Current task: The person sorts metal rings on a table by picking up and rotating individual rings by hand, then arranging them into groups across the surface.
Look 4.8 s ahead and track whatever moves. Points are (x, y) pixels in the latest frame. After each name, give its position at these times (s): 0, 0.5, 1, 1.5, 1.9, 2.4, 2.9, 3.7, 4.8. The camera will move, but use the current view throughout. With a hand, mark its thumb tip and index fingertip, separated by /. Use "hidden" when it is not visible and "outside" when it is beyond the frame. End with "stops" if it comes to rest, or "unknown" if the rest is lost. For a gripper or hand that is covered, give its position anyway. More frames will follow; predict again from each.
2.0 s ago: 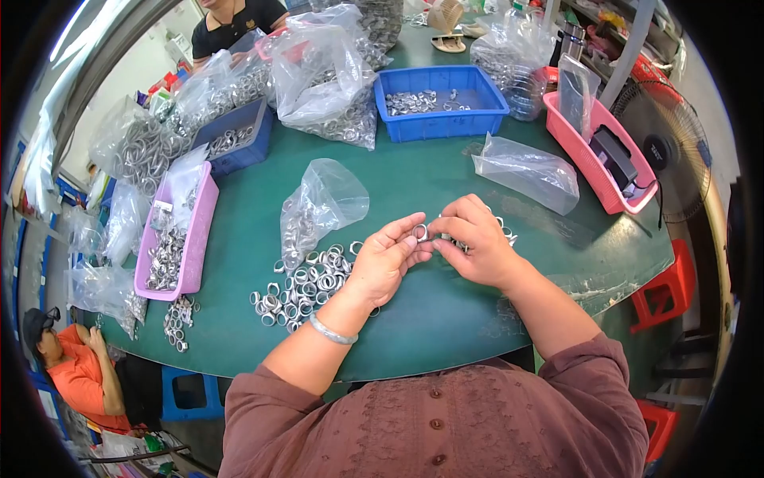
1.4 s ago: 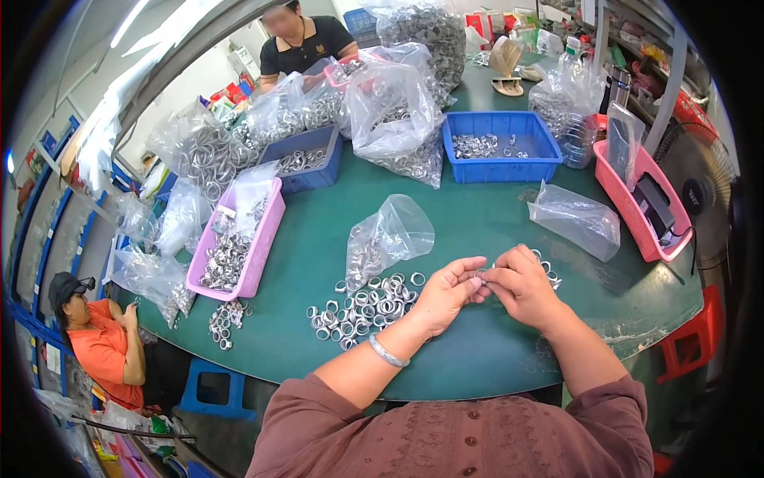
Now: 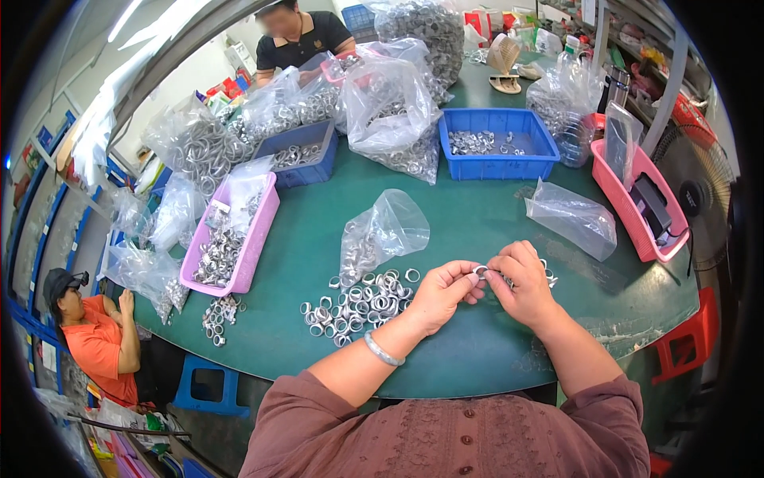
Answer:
silver metal ring: (481, 272) (478, 272) (465, 263) (463, 280) (462, 281) (461, 283) hidden hidden hidden
silver metal ring: hidden hidden hidden (487, 263) (478, 275) (490, 270) (482, 276) (477, 277) (476, 276)
left hand: (474, 276)/(483, 269) (467, 271)/(478, 267) (451, 258)/(468, 257) (462, 269)/(474, 259) (465, 270)/(473, 270) (458, 266)/(461, 275) (471, 276)/(478, 268) (465, 268)/(482, 268) (463, 271)/(478, 267)
right hand: (489, 275)/(493, 268) (489, 278)/(493, 273) (498, 271)/(493, 263) (493, 274)/(492, 240) (485, 282)/(481, 246) (493, 277)/(487, 238) (488, 284)/(482, 239) (485, 284)/(476, 253) (485, 280)/(483, 250)

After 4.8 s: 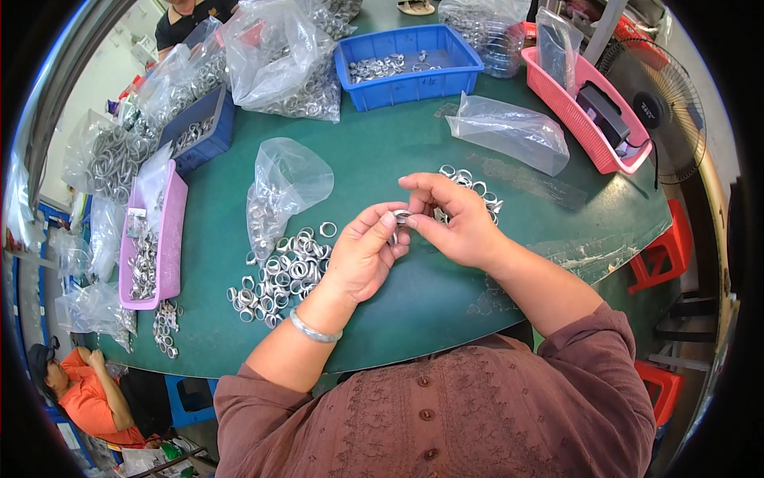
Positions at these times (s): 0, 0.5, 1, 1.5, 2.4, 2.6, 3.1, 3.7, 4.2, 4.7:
silver metal ring: (401, 216) (383, 220) hidden hidden hidden hidden hidden hidden hidden hidden
silver metal ring: hidden (426, 201) (409, 206) (409, 208) hidden hidden hidden hidden hidden hidden
silver metal ring: hidden hidden hidden hidden hidden hidden (404, 198) (396, 213) hidden hidden
left hand: (385, 212)/(402, 204) (358, 202)/(388, 196) (390, 214)/(397, 207) (377, 202)/(401, 202) (379, 215)/(387, 201) (379, 215)/(387, 203) (393, 213)/(401, 205) (386, 215)/(400, 199) (388, 216)/(402, 213) (392, 223)/(403, 203)
right hand: (413, 219)/(401, 184) (432, 200)/(429, 181) (418, 212)/(421, 204) (414, 224)/(411, 214) (439, 189)/(439, 174) (437, 204)/(440, 187) (418, 213)/(406, 201) (421, 213)/(409, 204) (420, 214)/(413, 196) (412, 224)/(404, 198)

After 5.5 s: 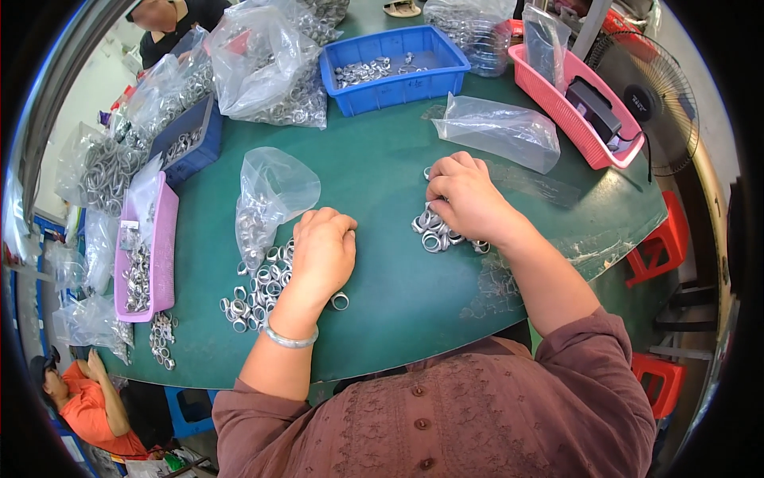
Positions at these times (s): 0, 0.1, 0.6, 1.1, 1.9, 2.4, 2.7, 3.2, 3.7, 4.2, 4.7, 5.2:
silver metal ring: hidden hidden (397, 224) (378, 228) (382, 247) (370, 240) hidden hidden hidden hidden hidden hidden
silver metal ring: hidden hidden hidden hidden hidden hidden (401, 223) (385, 226) (373, 241) hidden hidden hidden
left hand: (350, 232)/(352, 224) (352, 236)/(351, 224) (395, 230)/(397, 208) (376, 229)/(384, 208) (381, 223)/(397, 215) (362, 220)/(381, 205) (391, 226)/(398, 227) (380, 222)/(397, 218) (368, 225)/(387, 214) (391, 230)/(400, 229) (394, 233)/(400, 228) (390, 227)/(398, 236)
right hand: (436, 201)/(432, 197) (433, 201)/(432, 197) (408, 219)/(408, 217) (429, 223)/(426, 209) (417, 226)/(406, 201) (422, 237)/(422, 219) (409, 234)/(402, 215) (429, 202)/(410, 185) (441, 232)/(434, 216) (441, 226)/(435, 217) (432, 223)/(428, 220) (410, 226)/(411, 222)

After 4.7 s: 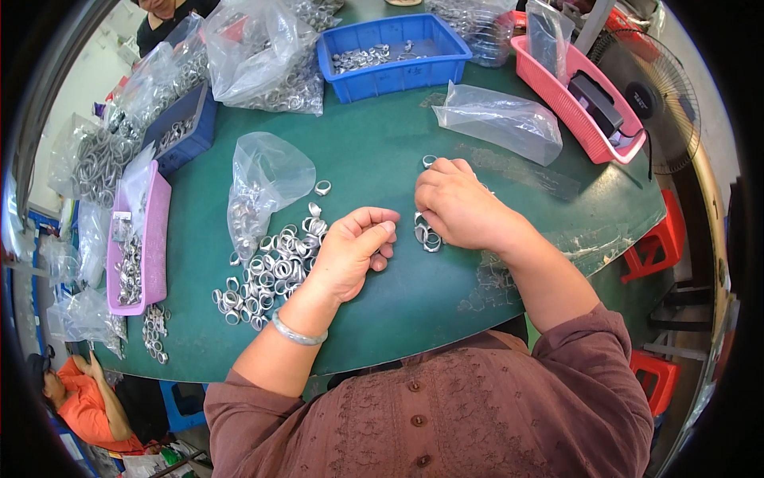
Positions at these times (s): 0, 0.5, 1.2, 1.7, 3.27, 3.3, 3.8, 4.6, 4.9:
silver metal ring: hidden (397, 221) (371, 233) hidden hidden hidden hidden hidden hidden
silver metal ring: hidden hidden (412, 215) (390, 215) hidden hidden hidden hidden hidden
left hand: (391, 223)/(397, 217) (387, 216)/(395, 226) (371, 212)/(376, 216) (378, 213)/(398, 214) (357, 199)/(387, 197) (353, 197)/(384, 192) (365, 212)/(378, 200) (378, 213)/(398, 209) (362, 210)/(393, 202)
right hand: (430, 212)/(426, 209) (407, 215)/(409, 211) (419, 227)/(414, 211) (408, 221)/(408, 197) (444, 169)/(439, 155) (451, 164)/(445, 152) (447, 196)/(445, 185) (419, 202)/(406, 182) (436, 192)/(430, 184)

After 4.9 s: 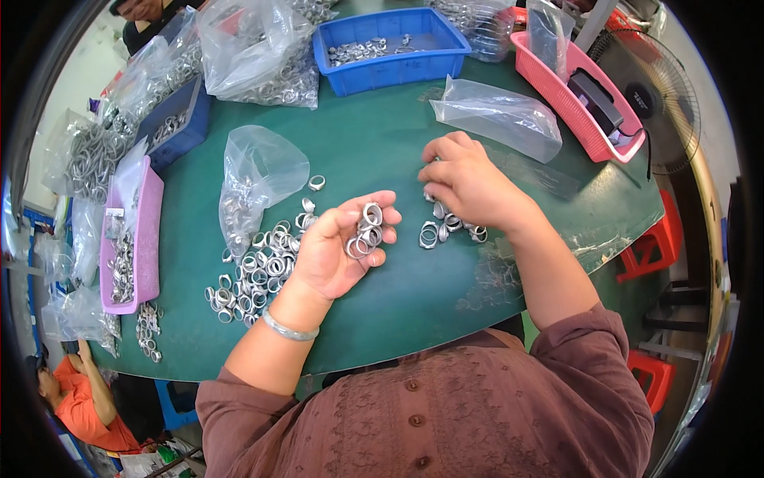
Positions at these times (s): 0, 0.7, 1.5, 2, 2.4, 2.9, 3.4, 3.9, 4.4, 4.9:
silver metal ring: hidden (430, 181) (480, 180) (551, 206) stops
silver metal ring: hidden hidden hidden hidden hidden (405, 166) (363, 206) (368, 231) (364, 228) (358, 243)
silver metal ring: hidden hidden hidden hidden hidden hidden (401, 183) (379, 198) (368, 213) (367, 236)
left hand: (358, 205)/(389, 197) (354, 216)/(362, 204) (358, 217)/(354, 195) (372, 223)/(367, 198) (379, 230)/(377, 203) (383, 213)/(375, 184) (359, 198)/(369, 187) (365, 207)/(382, 195) (352, 197)/(370, 206) (366, 214)/(373, 207)
right hand: (433, 187)/(427, 179) (430, 189)/(432, 174) (463, 181)/(453, 155) (544, 207)/(547, 190) (446, 158)/(433, 144) (421, 171)/(410, 163) (406, 177)/(396, 162) (401, 215)/(379, 200) (456, 144)/(445, 132) (452, 167)/(451, 164)

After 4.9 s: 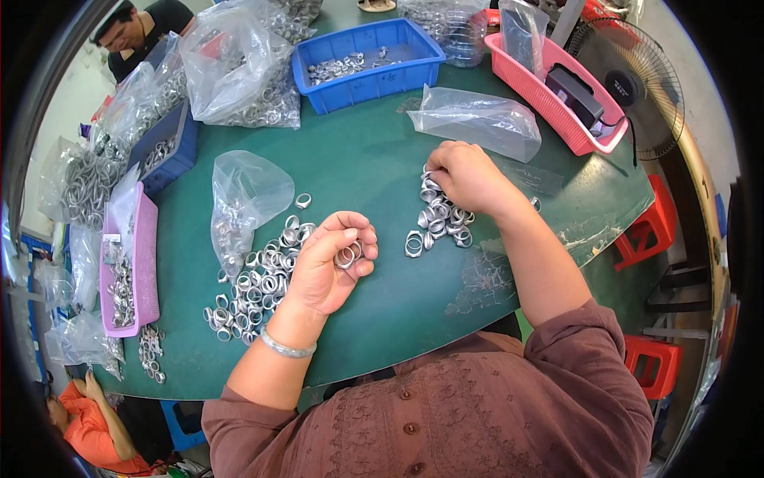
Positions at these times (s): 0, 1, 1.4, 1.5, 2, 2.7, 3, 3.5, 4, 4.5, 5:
silver metal ring: hidden (400, 184) (378, 214) (376, 218) (358, 239) hidden hidden hidden hidden hidden hidden
silver metal ring: hidden hidden hidden hidden (402, 192) (370, 220) (360, 221) hidden hidden hidden hidden
silver metal ring: hidden hidden hidden hidden hidden (401, 228) (401, 228) (376, 231) (366, 227) hidden hidden
left hand: (351, 228)/(357, 221) (359, 226)/(366, 221) (368, 224)/(377, 216) (365, 222)/(375, 215) (350, 226)/(370, 208) (359, 222)/(369, 219) (348, 217)/(357, 219) (360, 219)/(377, 225) (350, 213)/(373, 222) (365, 228)/(377, 219) (368, 228)/(379, 217)
right hand: (434, 176)/(433, 172) (406, 178)/(401, 176) (381, 207)/(373, 206) (382, 202)/(374, 199) (408, 192)/(405, 183) (375, 218)/(376, 217) (398, 214)/(403, 200) (383, 229)/(378, 221) (424, 178)/(420, 176) (425, 194)/(430, 187) (408, 187)/(411, 182)

